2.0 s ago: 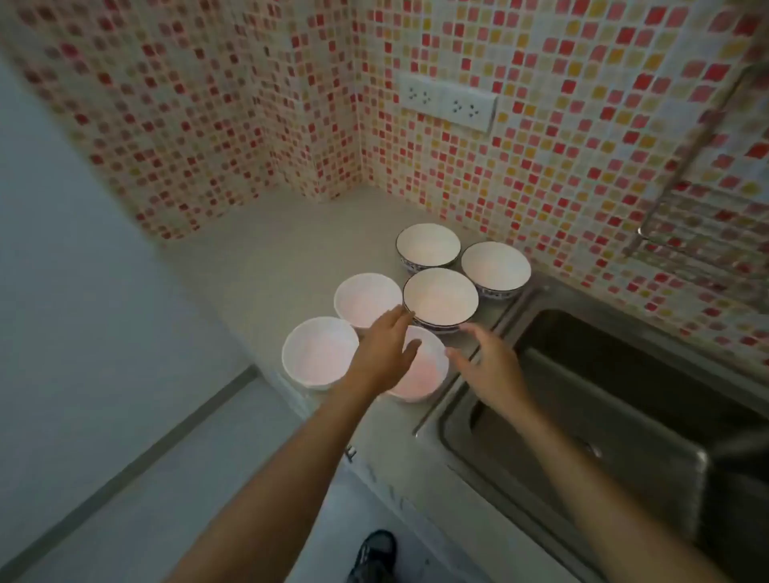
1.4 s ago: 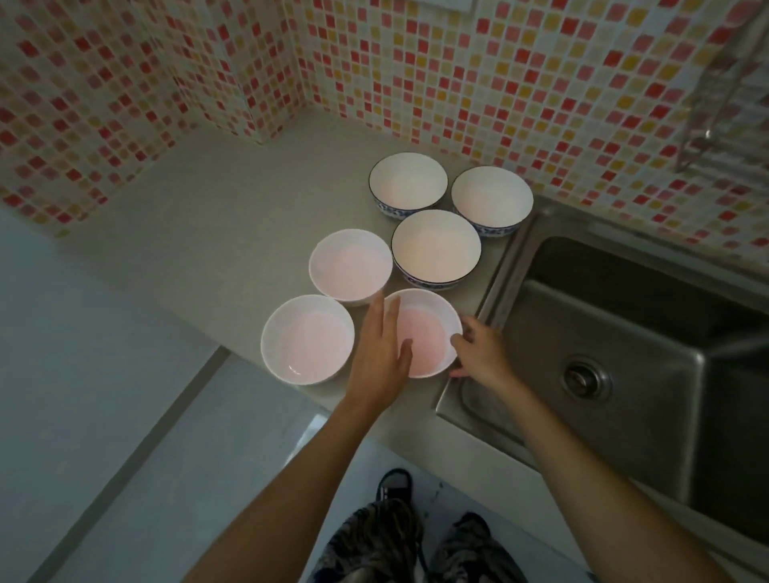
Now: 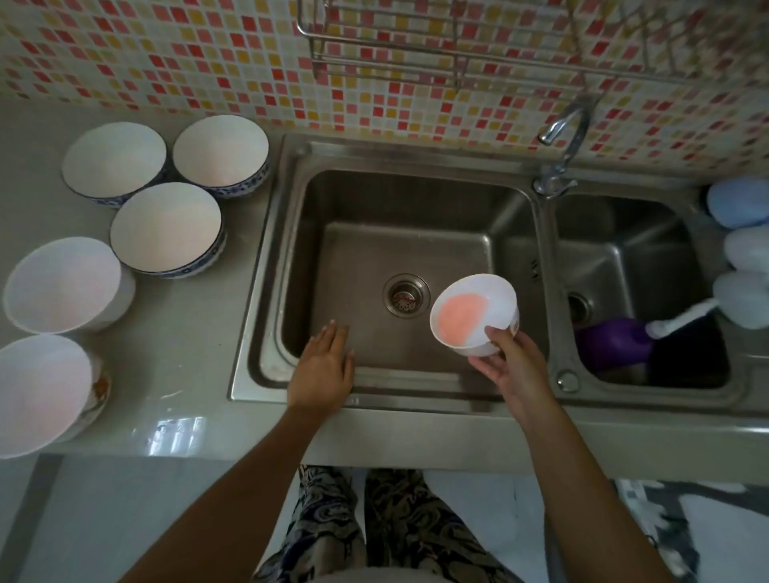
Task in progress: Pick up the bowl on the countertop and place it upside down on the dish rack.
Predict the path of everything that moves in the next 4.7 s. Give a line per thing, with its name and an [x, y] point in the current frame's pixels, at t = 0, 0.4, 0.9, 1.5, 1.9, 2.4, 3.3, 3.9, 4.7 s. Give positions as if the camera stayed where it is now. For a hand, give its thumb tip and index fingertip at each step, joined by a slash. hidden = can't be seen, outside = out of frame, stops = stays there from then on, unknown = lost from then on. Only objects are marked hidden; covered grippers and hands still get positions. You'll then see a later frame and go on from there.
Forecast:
white bowl with teddy bear print: [475, 315] [463, 316] [457, 310] [443, 300] [487, 219] [593, 32] outside outside outside
left hand: [350, 350]/[343, 326] [350, 354]/[342, 327] [352, 352]/[341, 324] [350, 348]/[338, 314] [377, 189]/[363, 135] [466, 40]/outside [467, 43]/outside [527, 18]/outside [427, 57]/[427, 48]
right hand: [485, 331]/[493, 323] [461, 332]/[477, 323] [438, 343]/[478, 308] [448, 349]/[457, 296] [536, 219]/[529, 219] [706, 14]/[635, 46] [508, 42]/outside outside outside

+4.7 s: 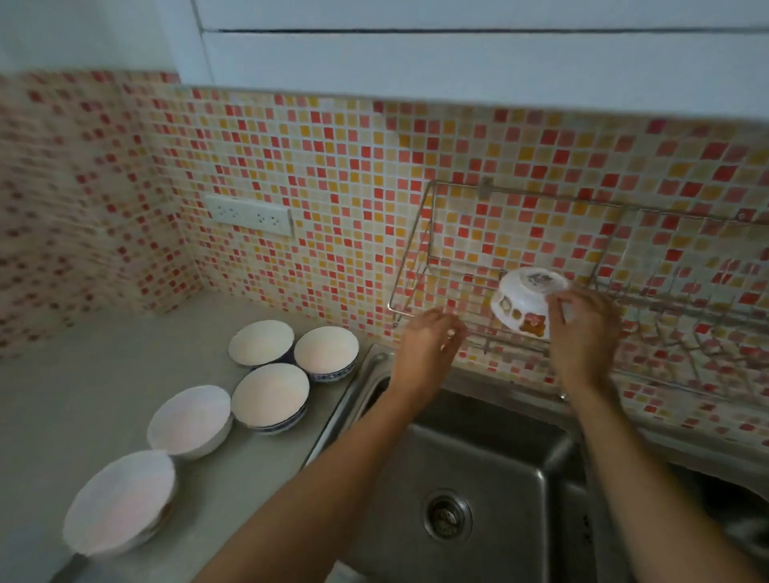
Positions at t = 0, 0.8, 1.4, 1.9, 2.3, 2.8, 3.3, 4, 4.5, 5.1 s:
white bowl with teddy bear print: [530, 302] hidden hidden [549, 304] stops
white bowl with green cartoon print: [121, 502] [121, 502] [140, 492] [290, 482] [422, 513] [484, 535] [491, 515] [465, 514] [463, 513] [483, 436]
left hand: [463, 335]/[464, 330] [95, 463]/[95, 452] [97, 471]/[111, 463] [252, 443]/[270, 439] [348, 477]/[358, 477] [379, 550]/[377, 512] [382, 553]/[374, 506] [383, 552]/[375, 502] [382, 554]/[375, 502] [402, 377]/[400, 334]
right hand: [549, 301]/[555, 296] [157, 478]/[189, 468] [188, 481]/[195, 481] [312, 489]/[319, 482] [431, 538]/[437, 530] [484, 560]/[492, 554] [471, 529]/[502, 526] [443, 555]/[486, 509] [451, 566]/[480, 506] [530, 436]/[512, 434]

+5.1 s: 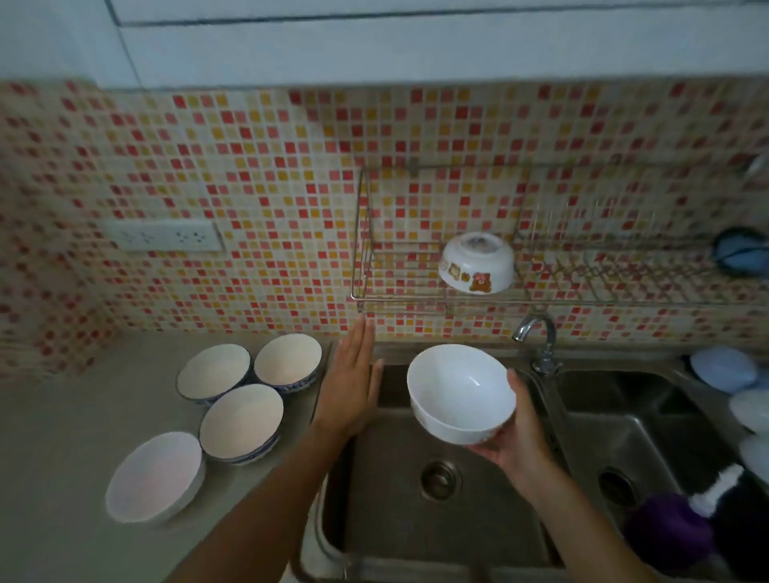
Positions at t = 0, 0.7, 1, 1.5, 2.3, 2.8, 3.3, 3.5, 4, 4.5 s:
white bowl with green cartoon print: [460, 393] [418, 243] [400, 262] [399, 267] [406, 265] stops
white bowl with bear and hearts print: [156, 477] [156, 477] [156, 477] [156, 477] [156, 477] [156, 477] [156, 477] [156, 477] [148, 467] [232, 421]
left hand: [382, 359]/[368, 321] [382, 310]/[372, 274] [386, 309]/[373, 272] [390, 312]/[373, 274] [424, 284]/[402, 255] [354, 365]/[331, 329] [127, 478]/[94, 466] [112, 487]/[87, 481] [90, 463]/[105, 461] [172, 408]/[194, 402]
right hand: [504, 377]/[486, 381] [411, 246]/[435, 226] [404, 290]/[401, 235] [415, 290]/[400, 248] [440, 276]/[477, 250] [414, 325]/[427, 298] [209, 468]/[219, 474] [175, 488]/[198, 505] [171, 482]/[166, 503] [241, 426]/[250, 419]

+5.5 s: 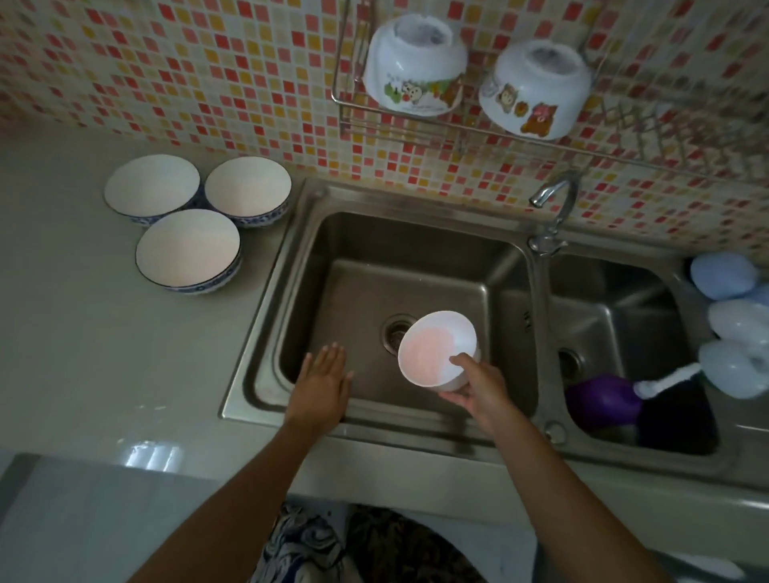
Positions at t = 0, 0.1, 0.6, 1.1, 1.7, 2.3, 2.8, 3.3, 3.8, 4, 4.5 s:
white bowl with bear and hearts print: [439, 351] [439, 352] [436, 352] [428, 345] [419, 336] [453, 207] [513, 41] [432, 36] [408, 57] [410, 53] [418, 49]
left hand: [350, 372]/[341, 346] [350, 369]/[338, 345] [346, 373]/[337, 347] [347, 369]/[336, 344] [348, 365]/[337, 337] [394, 119]/[388, 52] [383, 121]/[370, 62] [384, 120]/[371, 59] [386, 119]/[372, 57] [389, 115]/[373, 58] [421, 65]/[411, 5]
right hand: [448, 362]/[456, 354] [448, 364]/[457, 355] [425, 364]/[453, 348] [422, 388]/[440, 337] [414, 373]/[438, 326] [500, 204]/[501, 200] [537, 38]/[569, 26] [428, 90]/outside [420, 100]/[409, 8] [423, 76]/outside [444, 83]/[467, 34]

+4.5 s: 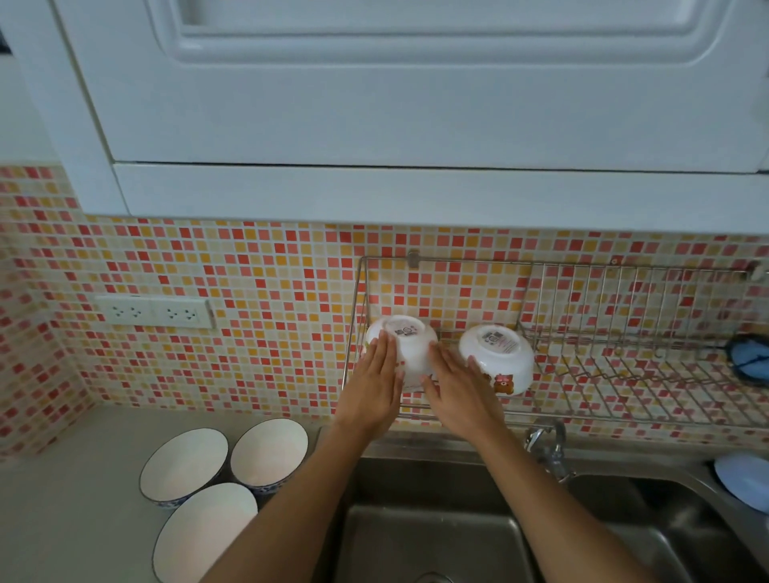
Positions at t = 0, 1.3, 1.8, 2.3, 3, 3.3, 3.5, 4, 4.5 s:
blue-patterned ceramic bowl: [202, 533] [211, 534] [244, 551] outside outside outside outside outside outside
left hand: [404, 370]/[392, 334] [166, 542]/[163, 545] [193, 534]/[199, 547] [350, 558]/[357, 560] outside outside outside outside [409, 554]/[396, 501]
right hand: [424, 373]/[433, 338] [224, 543]/[246, 557] outside/[264, 582] outside outside outside outside outside outside

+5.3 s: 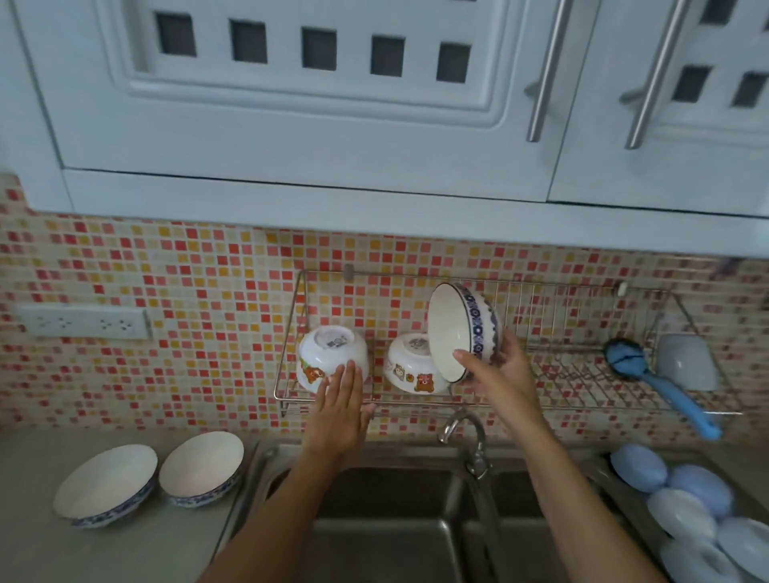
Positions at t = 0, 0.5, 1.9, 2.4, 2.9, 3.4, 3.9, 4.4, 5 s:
blue-patterned ceramic bowl: [463, 332] [418, 345] [414, 360] stops
blue-patterned ceramic bowl: [202, 469] [202, 469] [202, 469] [202, 469] [202, 469] [202, 469] [204, 469] [230, 497] [337, 564]
left hand: [371, 402]/[355, 374] [370, 403]/[355, 373] [406, 383]/[403, 353] [356, 374]/[337, 341] [203, 419]/[181, 387] [169, 479]/[167, 463] [177, 480]/[164, 463] [186, 493]/[193, 481] [294, 545]/[301, 531]
right hand: [457, 354]/[483, 326] [422, 376]/[431, 321] [421, 381]/[437, 349] [425, 379]/[440, 349] [266, 481]/[278, 450] [204, 479]/[244, 450] [224, 489]/[231, 491] [251, 507]/[274, 500] outside/[358, 566]

